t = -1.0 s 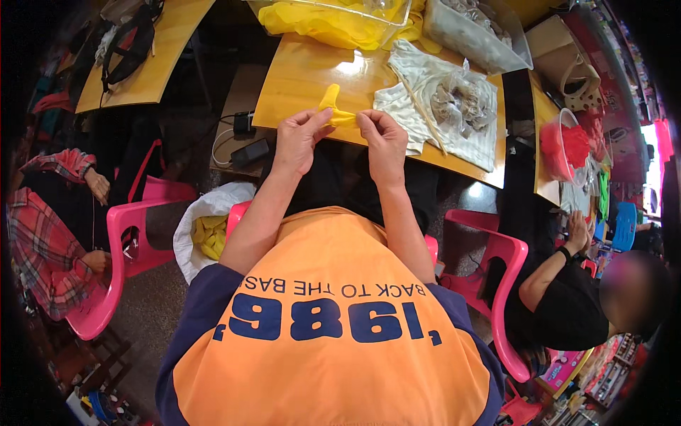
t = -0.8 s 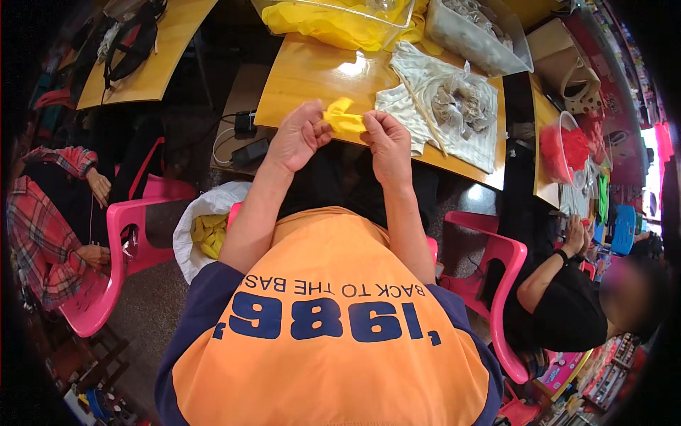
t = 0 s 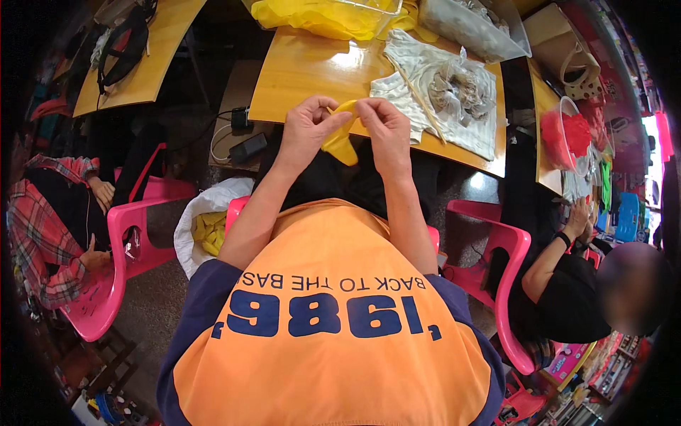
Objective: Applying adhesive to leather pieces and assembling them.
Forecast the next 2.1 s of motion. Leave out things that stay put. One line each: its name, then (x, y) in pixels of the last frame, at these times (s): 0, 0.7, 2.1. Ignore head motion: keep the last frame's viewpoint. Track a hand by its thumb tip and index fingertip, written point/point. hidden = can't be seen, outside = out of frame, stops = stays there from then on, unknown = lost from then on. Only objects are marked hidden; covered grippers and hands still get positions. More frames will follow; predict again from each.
small yellow fabric piece: (340, 134) (345, 118) (284, 84)
thin wooden stick: (422, 104) (422, 104) (336, 114)
left hand: (341, 112)/(341, 113) (333, 117)/(330, 114) (262, 75)/(279, 68)
right hand: (360, 104)/(354, 106) (346, 118)/(345, 112) (365, 142)/(366, 141)

